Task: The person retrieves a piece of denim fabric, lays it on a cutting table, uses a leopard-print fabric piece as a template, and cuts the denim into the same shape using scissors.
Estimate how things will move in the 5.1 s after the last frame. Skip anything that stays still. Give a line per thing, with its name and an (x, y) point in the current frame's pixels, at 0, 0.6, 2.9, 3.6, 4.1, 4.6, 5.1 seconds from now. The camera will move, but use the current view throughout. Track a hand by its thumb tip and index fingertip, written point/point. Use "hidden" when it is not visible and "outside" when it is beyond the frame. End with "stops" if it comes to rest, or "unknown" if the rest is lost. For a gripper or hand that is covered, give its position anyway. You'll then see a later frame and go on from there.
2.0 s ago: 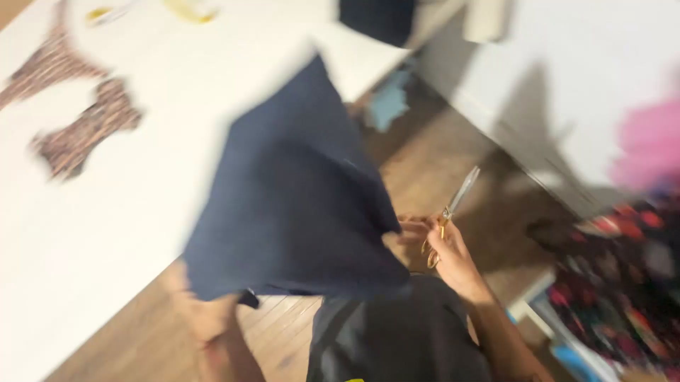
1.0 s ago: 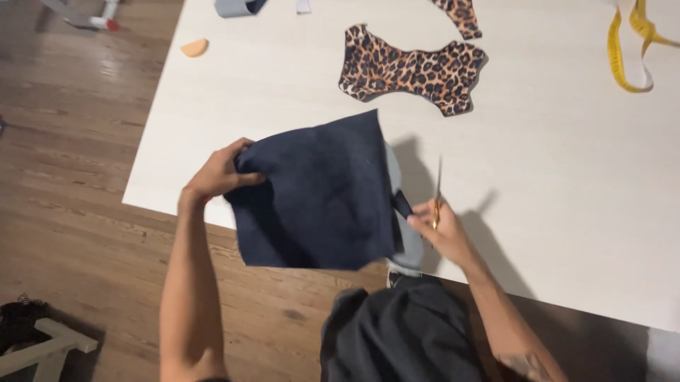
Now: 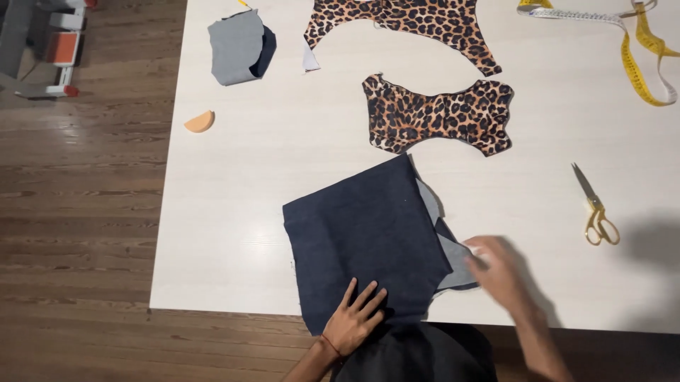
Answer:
navy and gray denim fabric: (363, 244) (338, 238) (247, 279) (291, 224) (305, 233) (292, 202) (292, 202)
leopard-print bikini bottom: (409, 15) (409, 15) (409, 15) (409, 15) (409, 15) (409, 15) outside
left hand: (379, 317)/(380, 314) (203, 201)/(210, 204) (134, 108)/(131, 127) (346, 160)/(338, 139) (380, 200)/(365, 173) (498, 81)/(498, 79) (490, 74)/(490, 72)
right hand: (466, 261)/(466, 244) (351, 298)/(360, 268) (410, 331)/(393, 284) (464, 209)/(470, 188) (486, 109)/(488, 100) outside outside

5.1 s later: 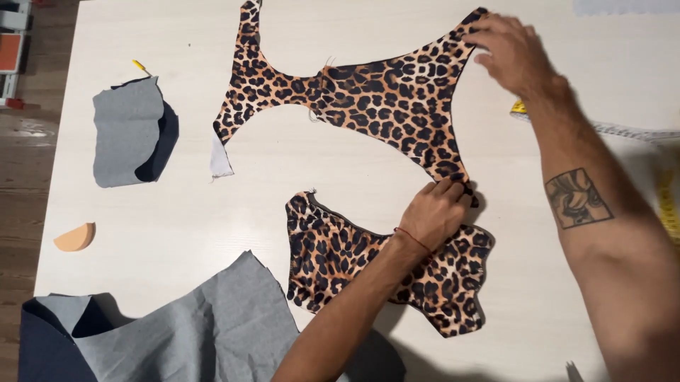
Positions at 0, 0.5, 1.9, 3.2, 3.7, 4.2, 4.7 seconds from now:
leopard-print bikini bottom: (361, 93) (363, 91) outside outside outside outside outside
left hand: (462, 204)/(464, 197) (355, 90)/(358, 98) outside outside outside outside outside
right hand: (478, 59)/(463, 38) (460, 78)/(459, 41) (321, 342)/(309, 356) outside outside outside outside

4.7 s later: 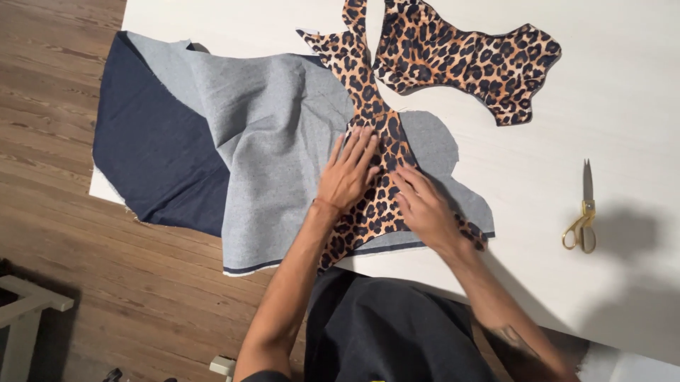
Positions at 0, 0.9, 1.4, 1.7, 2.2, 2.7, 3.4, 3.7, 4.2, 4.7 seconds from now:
gold-handled scissors: (586, 209) (586, 209) (586, 209) (586, 210) (588, 229) (524, 317) (531, 300) (486, 292) (443, 288) (419, 280)
left hand: (382, 166)/(378, 135) (407, 170)/(407, 126) (414, 217)/(419, 197) (421, 291)/(415, 282) (406, 294)/(396, 295) (411, 305)/(407, 297) (456, 260)/(454, 249) (429, 256)/(425, 252) (419, 250)/(419, 247) (406, 264)/(400, 266)
right hand: (394, 192)/(388, 173) (418, 192)/(430, 164) (560, 243)/(567, 232) (574, 245)/(580, 236) (578, 255)/(614, 249) (535, 335)/(500, 325) (544, 316)/(535, 331) (484, 311)/(489, 318) (433, 303)/(441, 319) (414, 295)/(411, 312)

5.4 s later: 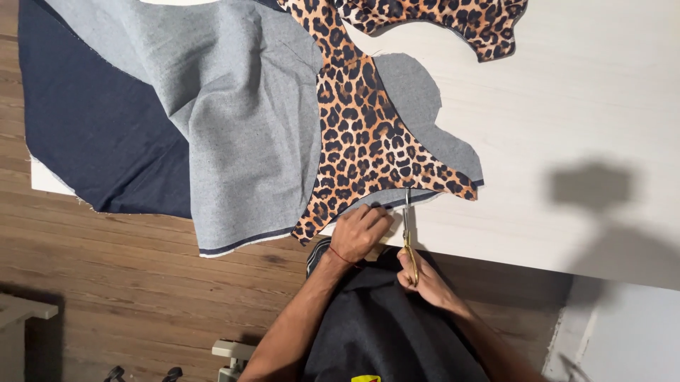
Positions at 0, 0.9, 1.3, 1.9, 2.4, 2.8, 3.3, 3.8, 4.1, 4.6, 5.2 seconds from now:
left hand: (389, 219)/(385, 222) (397, 209)/(391, 213) (398, 209)/(395, 212) (398, 211)/(395, 212) (391, 189)/(389, 187) (397, 185)/(389, 185) (485, 188)/(485, 185) (451, 169)/(450, 161) (371, 155)/(370, 149) (342, 157)/(339, 153) (355, 174)/(349, 164)

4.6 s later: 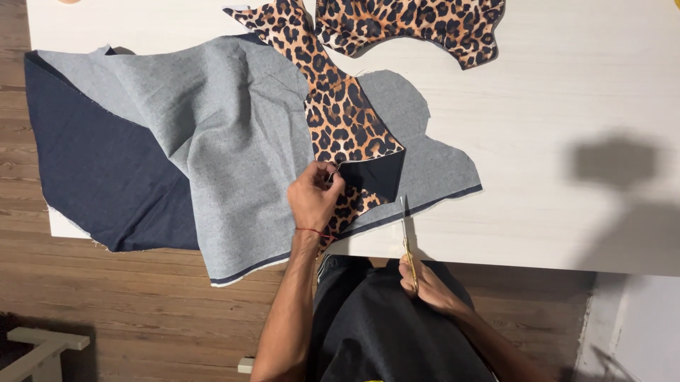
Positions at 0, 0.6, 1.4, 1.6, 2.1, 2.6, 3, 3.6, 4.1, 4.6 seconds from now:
left hand: (338, 176)/(334, 173) (352, 192)/(345, 183) (356, 198)/(358, 185) (338, 181)/(344, 165) (352, 181)/(352, 160) (333, 179)/(341, 164) (341, 183)/(348, 164) (372, 181)/(372, 165) (360, 180)/(360, 167) (338, 179)/(336, 165)
right hand: (401, 262)/(402, 276) (398, 259)/(399, 275) (406, 270)/(407, 282) (407, 269)/(413, 282) stops

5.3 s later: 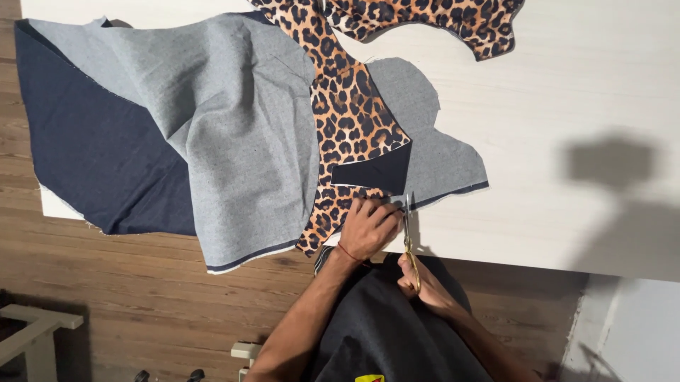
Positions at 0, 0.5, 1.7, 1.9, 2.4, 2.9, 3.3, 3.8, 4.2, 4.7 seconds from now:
gold-handled scissors: (408, 242) (407, 245) (406, 233) (407, 230) (409, 221) (410, 214) (412, 211) stops
right hand: (405, 258)/(402, 274) (397, 266)/(398, 277) (402, 248)/(401, 270) (401, 245)/(400, 269) (406, 236)/(400, 264) (406, 230)/(395, 255) (408, 222)/(396, 248) (408, 219)/(399, 245) (410, 215)/(396, 241) (408, 218)/(395, 234)

